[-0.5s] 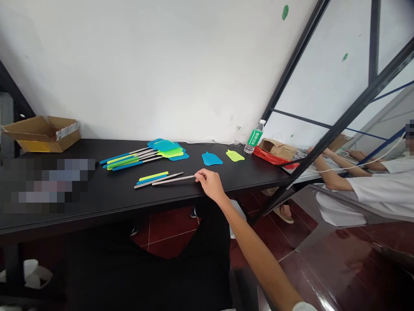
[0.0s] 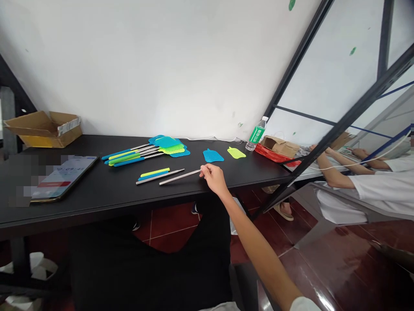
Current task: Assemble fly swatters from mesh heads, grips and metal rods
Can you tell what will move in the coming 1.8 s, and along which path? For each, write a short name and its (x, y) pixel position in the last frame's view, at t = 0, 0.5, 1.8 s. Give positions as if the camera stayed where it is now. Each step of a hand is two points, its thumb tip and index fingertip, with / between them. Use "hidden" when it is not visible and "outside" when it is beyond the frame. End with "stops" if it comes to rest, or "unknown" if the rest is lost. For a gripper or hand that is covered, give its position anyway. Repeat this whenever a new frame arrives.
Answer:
silver metal rod: (181, 176) (194, 166) (198, 157)
right hand: (202, 166)/(200, 174) (213, 159)/(211, 165) (213, 161)/(213, 163)

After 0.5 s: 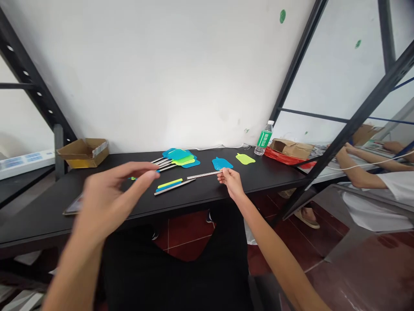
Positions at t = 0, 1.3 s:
silver metal rod: (205, 175) (208, 166)
left hand: (154, 177)/(156, 172) (164, 184)/(165, 183)

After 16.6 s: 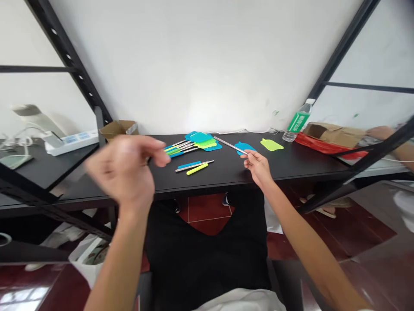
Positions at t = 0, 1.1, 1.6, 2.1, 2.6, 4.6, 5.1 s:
silver metal rod: (232, 146) (228, 159) (228, 161) (227, 162) (224, 162) (215, 165) (213, 164)
left hand: (148, 139)/(167, 148) (188, 167)/(189, 174) (191, 166)/(192, 169) (193, 169)/(194, 168) (193, 171)/(193, 168) (199, 171)/(199, 172) (198, 171)/(198, 170)

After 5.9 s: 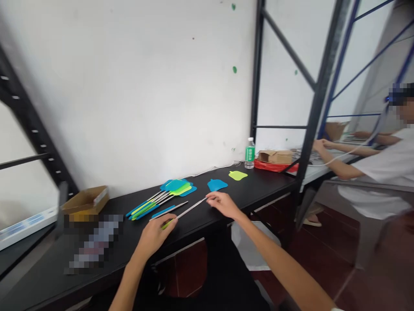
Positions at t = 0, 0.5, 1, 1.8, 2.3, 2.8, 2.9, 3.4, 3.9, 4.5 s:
silver metal rod: (192, 207) (193, 211) (194, 211) (194, 212) stops
right hand: (211, 199)/(207, 196) (209, 204)/(208, 203) (209, 205)/(208, 203) (209, 205)/(210, 209) (209, 209)/(208, 206) stops

